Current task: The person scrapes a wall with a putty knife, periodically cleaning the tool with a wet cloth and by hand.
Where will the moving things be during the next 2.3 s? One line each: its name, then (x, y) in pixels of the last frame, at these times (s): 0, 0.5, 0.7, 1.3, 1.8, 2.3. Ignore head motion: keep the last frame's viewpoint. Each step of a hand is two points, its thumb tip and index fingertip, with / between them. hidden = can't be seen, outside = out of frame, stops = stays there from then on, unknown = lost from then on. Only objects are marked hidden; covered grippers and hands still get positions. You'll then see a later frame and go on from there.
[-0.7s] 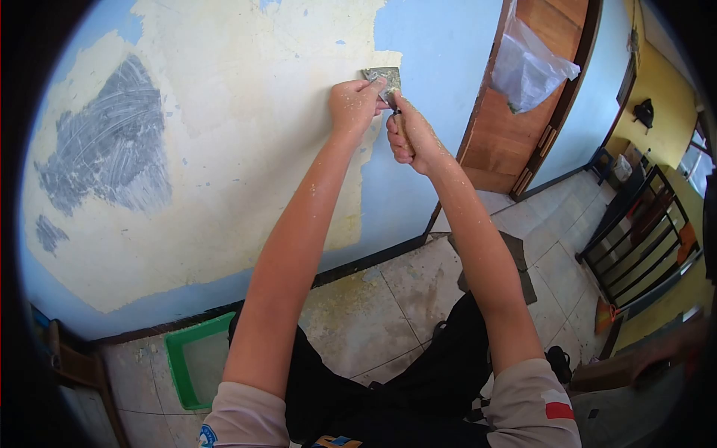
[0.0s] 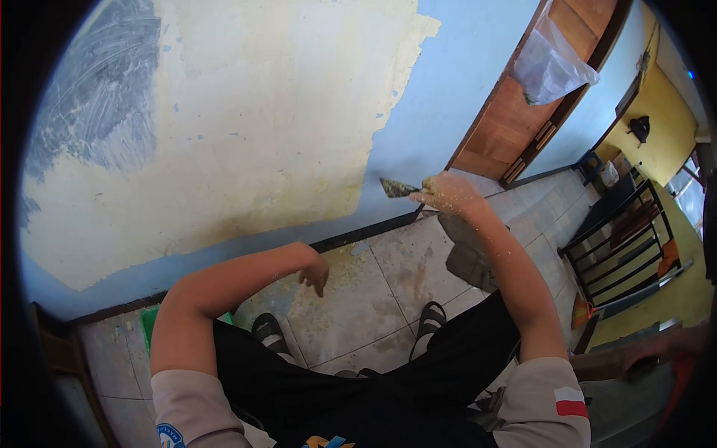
putty knife with wooden handle: (418, 192) (397, 126) (383, 121) (387, 105) (390, 99) (397, 94)
left hand: (327, 293)/(326, 283) (345, 186)/(325, 183) (365, 102)/(337, 107) (397, 91)/(381, 92) (399, 85)/(386, 85) (402, 77)/(390, 75)
right hand: (413, 198)/(433, 194) (403, 124)/(393, 151) (386, 117)/(375, 139) (390, 108)/(378, 120) (392, 98)/(384, 107) (402, 88)/(395, 91)

